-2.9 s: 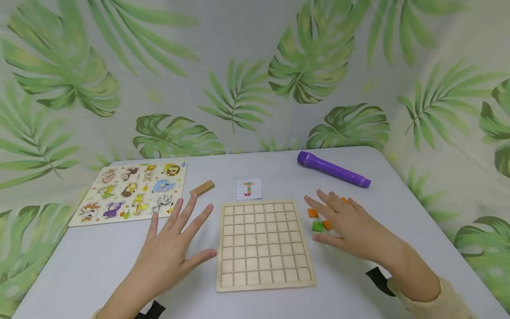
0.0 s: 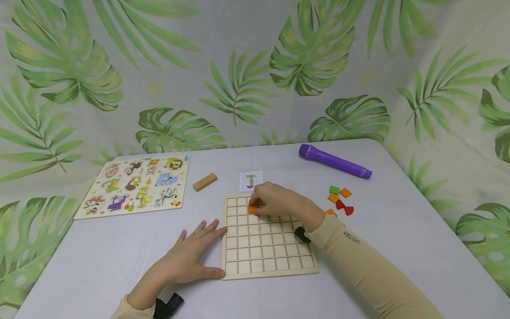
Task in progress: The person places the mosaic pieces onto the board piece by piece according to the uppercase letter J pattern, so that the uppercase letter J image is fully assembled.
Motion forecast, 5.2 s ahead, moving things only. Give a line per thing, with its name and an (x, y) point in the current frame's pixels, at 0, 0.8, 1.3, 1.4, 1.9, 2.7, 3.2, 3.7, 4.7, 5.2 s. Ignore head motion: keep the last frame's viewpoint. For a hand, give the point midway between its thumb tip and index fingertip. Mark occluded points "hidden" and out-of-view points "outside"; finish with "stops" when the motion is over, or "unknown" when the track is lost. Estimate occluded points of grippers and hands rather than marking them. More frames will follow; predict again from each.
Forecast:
green square tile: (320, 217) (320, 217) (320, 217) (320, 217) (320, 217) (320, 216) (320, 215) (318, 213) (290, 204) (273, 205)
right hand: (255, 209) (255, 210) (268, 203) (274, 201) (306, 201) (321, 217) (323, 217) (321, 214) (293, 204) (278, 205)

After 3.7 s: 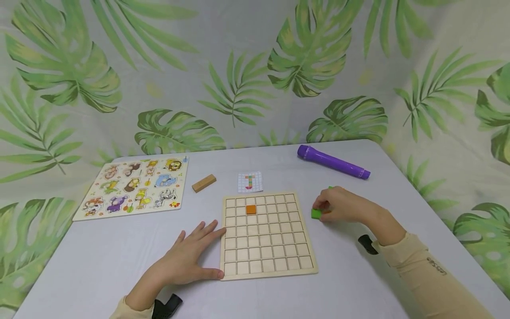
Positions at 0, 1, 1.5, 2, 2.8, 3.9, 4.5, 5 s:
green square tile: (316, 214) (289, 204) (272, 205) (264, 207) stops
right hand: (319, 215) (291, 205) (276, 205) (269, 208) (266, 209) (268, 209) (298, 195) (329, 189)

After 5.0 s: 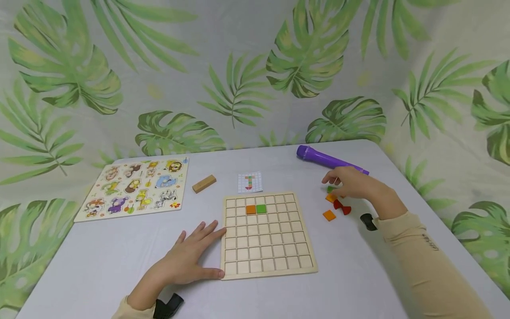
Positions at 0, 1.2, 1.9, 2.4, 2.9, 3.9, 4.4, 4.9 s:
orange square tile: (330, 198) (327, 197) (320, 196) (303, 194) (281, 202) (272, 208) stops
right hand: (328, 189) (327, 199) (320, 197) (305, 195) (283, 202) (274, 207) (273, 208) (291, 201)

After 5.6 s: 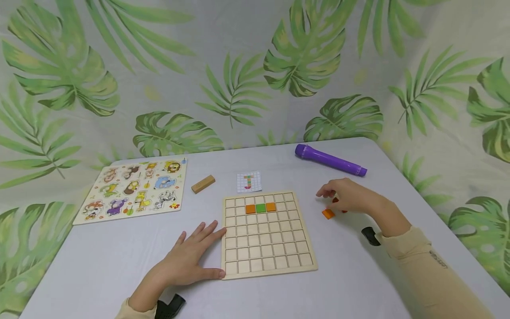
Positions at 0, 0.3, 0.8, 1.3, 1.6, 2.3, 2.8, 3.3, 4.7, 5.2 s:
orange square tile: (328, 214) (328, 214) (326, 213) (326, 213) (325, 213) (325, 213) (320, 210) (302, 208) (264, 216) (262, 218)
right hand: (324, 202) (328, 209) (328, 213) (327, 214) (328, 214) (328, 214) (321, 211) (304, 207) (266, 216) (265, 219)

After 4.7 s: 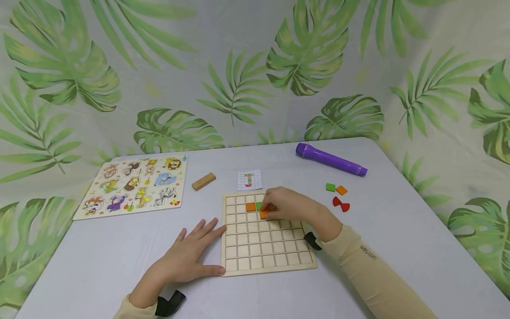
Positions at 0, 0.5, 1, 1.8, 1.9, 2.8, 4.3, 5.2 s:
green square tile: (331, 187) (331, 187) (331, 187) (331, 187) (331, 187) (331, 187) (330, 187) (319, 189)
right hand: (266, 215) (265, 217) (266, 218) (272, 213) (277, 210) (320, 188) (331, 188) (320, 188)

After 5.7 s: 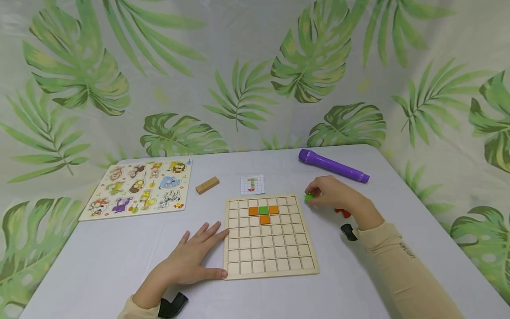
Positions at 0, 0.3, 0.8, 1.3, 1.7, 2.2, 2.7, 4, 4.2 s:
green square tile: (308, 198) (300, 200) (287, 208) (274, 220) (269, 228) stops
right hand: (309, 198) (301, 201) (288, 209) (276, 222) (270, 229) (269, 231) (268, 232) (319, 199) (330, 195)

